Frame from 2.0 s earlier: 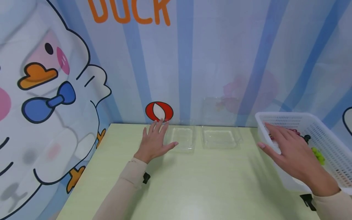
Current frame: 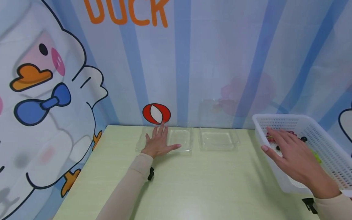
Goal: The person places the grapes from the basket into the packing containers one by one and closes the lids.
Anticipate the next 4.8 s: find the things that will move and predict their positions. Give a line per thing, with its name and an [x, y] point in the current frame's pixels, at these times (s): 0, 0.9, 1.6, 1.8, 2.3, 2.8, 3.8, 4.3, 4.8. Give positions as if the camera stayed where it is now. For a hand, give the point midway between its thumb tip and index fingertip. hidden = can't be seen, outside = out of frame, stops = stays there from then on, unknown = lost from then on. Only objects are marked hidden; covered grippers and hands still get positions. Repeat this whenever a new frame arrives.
right hand: [257, 136] [260, 136] [268, 131] [269, 130] [272, 129] [274, 130] [280, 140] unknown

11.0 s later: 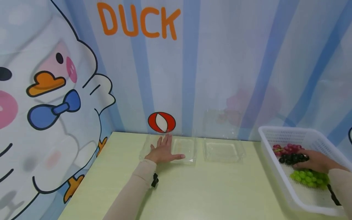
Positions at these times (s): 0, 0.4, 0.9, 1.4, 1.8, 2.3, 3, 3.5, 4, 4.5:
bunch of black grapes: [294, 158] [295, 158] [296, 155] [298, 152] [301, 147] [301, 144] [302, 140] [297, 135] [290, 134] [288, 135]
right hand: [285, 155] [286, 154] [287, 150] [289, 148] [295, 141] [297, 136] [294, 134] [288, 129] [280, 125] [279, 126]

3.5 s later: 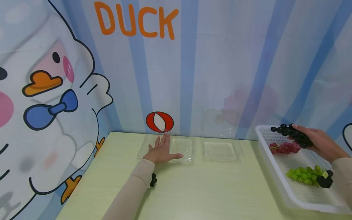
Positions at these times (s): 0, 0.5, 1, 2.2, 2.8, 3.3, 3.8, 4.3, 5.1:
bunch of black grapes: [293, 134] [286, 133] [284, 133] [282, 134] [280, 135] [275, 135] [269, 135] [263, 134] [253, 133]
right hand: [284, 128] [277, 124] [275, 125] [273, 126] [270, 127] [266, 127] [260, 127] [255, 125] [245, 123]

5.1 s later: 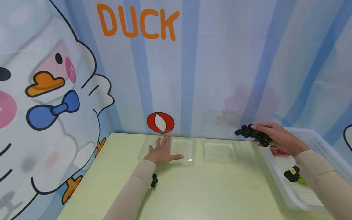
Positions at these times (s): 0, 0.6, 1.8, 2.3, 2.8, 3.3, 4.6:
bunch of black grapes: [254, 134] [250, 134] [236, 134] [230, 135] [217, 136] [203, 138] [184, 143]
right hand: [246, 124] [241, 125] [229, 125] [223, 127] [210, 128] [196, 131] [181, 136]

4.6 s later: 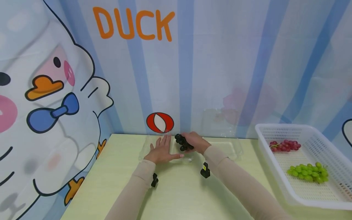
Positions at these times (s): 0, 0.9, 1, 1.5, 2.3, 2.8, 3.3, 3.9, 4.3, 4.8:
bunch of black grapes: [184, 142] [176, 145] [175, 145] [176, 145] [176, 145] [180, 146] stops
right hand: [181, 135] [176, 139] [175, 139] [176, 142] [177, 142] [183, 141] [192, 140] [219, 131] [241, 127] [259, 126]

